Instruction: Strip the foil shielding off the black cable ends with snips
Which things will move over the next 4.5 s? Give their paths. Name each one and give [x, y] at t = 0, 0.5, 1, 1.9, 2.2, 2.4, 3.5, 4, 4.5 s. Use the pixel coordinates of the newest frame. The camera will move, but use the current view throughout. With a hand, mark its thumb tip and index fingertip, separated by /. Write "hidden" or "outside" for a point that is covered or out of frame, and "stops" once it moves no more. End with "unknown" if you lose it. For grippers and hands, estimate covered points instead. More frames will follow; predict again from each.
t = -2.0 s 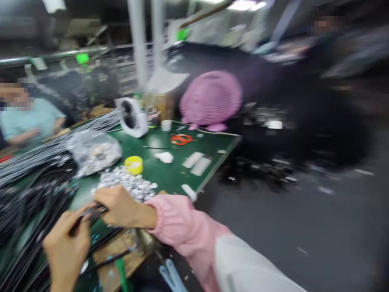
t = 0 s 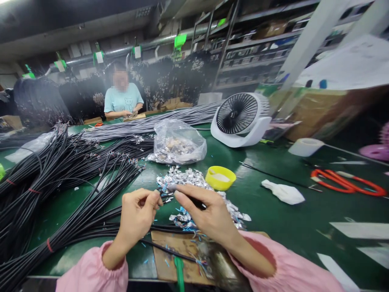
black thread snips: [196, 202] [199, 200] [197, 205] hidden hidden hidden [189, 186] [184, 197] [218, 170]
left hand: [159, 190]/[162, 208] [163, 194]/[165, 197] [153, 198]/[159, 200] [149, 198]/[157, 207] [149, 198]/[156, 207] [150, 197]/[156, 207] [167, 195]/[168, 212] [170, 191]/[160, 212] [166, 187]/[157, 208]
right hand: [175, 191]/[166, 194] [176, 186]/[168, 187] [174, 194]/[163, 198] [172, 196]/[162, 199] [172, 196]/[162, 198] [172, 195]/[163, 196] [172, 189]/[176, 194] [168, 189]/[173, 197] [188, 170]/[188, 180]

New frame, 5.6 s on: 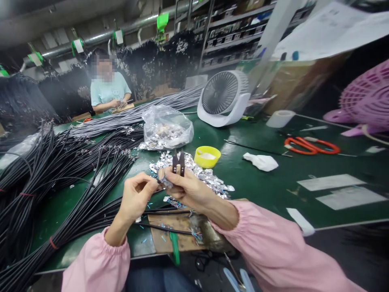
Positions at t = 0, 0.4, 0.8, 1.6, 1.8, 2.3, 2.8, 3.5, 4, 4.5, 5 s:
black thread snips: [179, 165] [202, 155] [191, 172] [189, 179] [188, 180] [188, 181] [181, 186] [187, 185] [190, 173] [193, 177] [183, 178]
right hand: [161, 172]/[170, 185] [180, 151]/[183, 159] [169, 170]/[169, 178] [169, 173]/[165, 177] [169, 174]/[166, 177] [170, 174]/[167, 177] [170, 178]/[166, 180] [170, 176]/[166, 179] [167, 174]/[168, 180] [171, 172]/[171, 178] [170, 178]/[170, 185]

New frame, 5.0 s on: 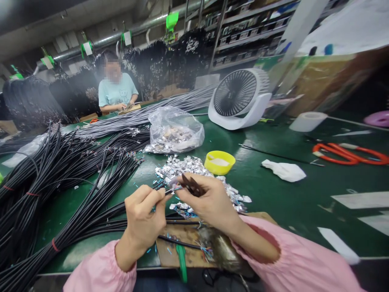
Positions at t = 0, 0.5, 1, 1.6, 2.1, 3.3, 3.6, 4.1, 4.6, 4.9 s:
black thread snips: [192, 187] [193, 188] [191, 176] [188, 195] [190, 198] [200, 190] [196, 191] [189, 183] [188, 194] [192, 181]
black cable with foil-shielded end: [164, 194] [161, 191] [166, 202] [152, 194] [152, 195] [160, 195] [159, 194] [159, 192] [157, 192] [159, 197]
left hand: [164, 192]/[166, 203] [157, 190]/[162, 196] [175, 199]/[168, 209] [148, 191]/[153, 204] [147, 194]/[153, 204] [163, 192]/[165, 199] [163, 187]/[164, 201] [165, 186]/[164, 200] [162, 186]/[163, 200] [167, 190]/[162, 201]
right hand: [177, 186]/[177, 194] [173, 185]/[174, 193] [174, 190]/[177, 193] [166, 192]/[154, 193] [164, 192]/[153, 197] [174, 186]/[175, 197] [173, 185]/[177, 201] [171, 181]/[174, 192] [170, 188]/[171, 197] [169, 186]/[182, 201]

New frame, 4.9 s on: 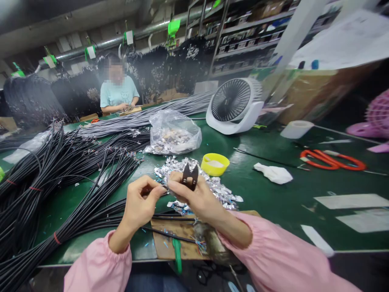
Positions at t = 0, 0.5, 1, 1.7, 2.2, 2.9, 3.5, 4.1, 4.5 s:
black thread snips: [190, 177] [207, 168] [195, 174] [197, 176] [193, 180] [190, 175] [187, 172] [196, 169] [199, 169]
black cable with foil-shielded end: [159, 191] [159, 188] [162, 189] [155, 185] [161, 187] [160, 188] [162, 184] [162, 188] [163, 190]
left hand: [166, 185]/[162, 197] [162, 183]/[157, 194] [164, 183]/[168, 198] [163, 183]/[163, 183] [161, 180]/[164, 201] [161, 181]/[166, 192] [164, 180]/[160, 201] [165, 186]/[166, 198] [164, 185]/[167, 199]
right hand: [169, 181]/[180, 196] [187, 159]/[200, 177] [173, 177]/[179, 194] [176, 169]/[173, 172] [171, 175]/[171, 183] [172, 175]/[175, 184] [171, 176]/[168, 189] [175, 173]/[171, 176] [173, 178]/[170, 175]

